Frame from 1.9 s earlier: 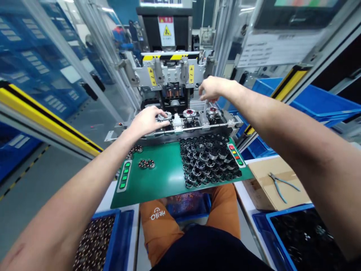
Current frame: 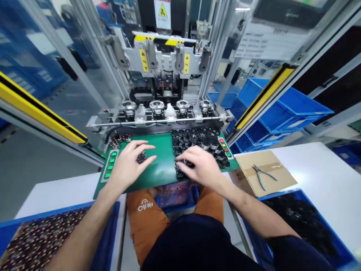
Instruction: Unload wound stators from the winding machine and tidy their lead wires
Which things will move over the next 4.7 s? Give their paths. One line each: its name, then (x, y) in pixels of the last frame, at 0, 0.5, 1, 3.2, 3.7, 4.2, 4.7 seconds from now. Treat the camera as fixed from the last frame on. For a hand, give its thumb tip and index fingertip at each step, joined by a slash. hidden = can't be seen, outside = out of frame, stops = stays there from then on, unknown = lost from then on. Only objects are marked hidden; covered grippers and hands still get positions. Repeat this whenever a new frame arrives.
unwound stator core: hidden (185, 140) (175, 162) (124, 119) (127, 102) stops
unwound stator core: hidden (199, 142) (198, 163) (155, 107) (157, 100) (157, 101) hidden
left hand: (155, 155)/(155, 147) (191, 142)/(190, 138) (183, 174)/(174, 153) (126, 124)/(123, 114) (130, 108)/(125, 100) (128, 108)/(127, 101) (123, 95)/(121, 102)
right hand: (178, 163)/(175, 158) (195, 151)/(196, 148) (198, 177)/(203, 157) (159, 113)/(153, 106) (160, 105)/(158, 99) (159, 107)/(156, 100) unknown

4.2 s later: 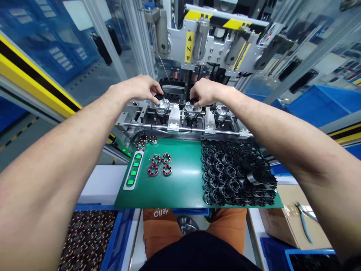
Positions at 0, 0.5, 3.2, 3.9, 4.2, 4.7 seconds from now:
unwound stator core: hidden hidden (332, 198) (177, 250) (157, 214) (151, 188)
unwound stator core: hidden hidden (355, 226) (243, 237) (197, 242) (176, 187)
left hand: (160, 104)/(159, 95) (161, 90)/(154, 96) unknown

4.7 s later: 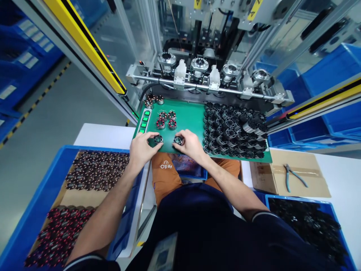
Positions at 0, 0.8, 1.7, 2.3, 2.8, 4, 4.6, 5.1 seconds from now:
unwound stator core: (157, 139) (159, 137) (200, 119) (230, 56) (227, 64) (225, 72) (225, 72) hidden
unwound stator core: (179, 140) (177, 137) (241, 110) (296, 50) (282, 59) (272, 70) stops
left hand: (162, 143)/(159, 134) (165, 142)/(159, 131) (215, 130)/(199, 110) (230, 65)/(229, 56) (225, 72)/(228, 63) (229, 84)/(230, 68) (164, 67)/(161, 56) (201, 73)/(198, 59)
right hand: (174, 145)/(175, 138) (175, 144)/(176, 134) (225, 129)/(224, 107) (262, 72)/(266, 60) (256, 76)/(257, 67) (250, 88)/(254, 70) (253, 87)/(255, 72) (231, 77)/(230, 61)

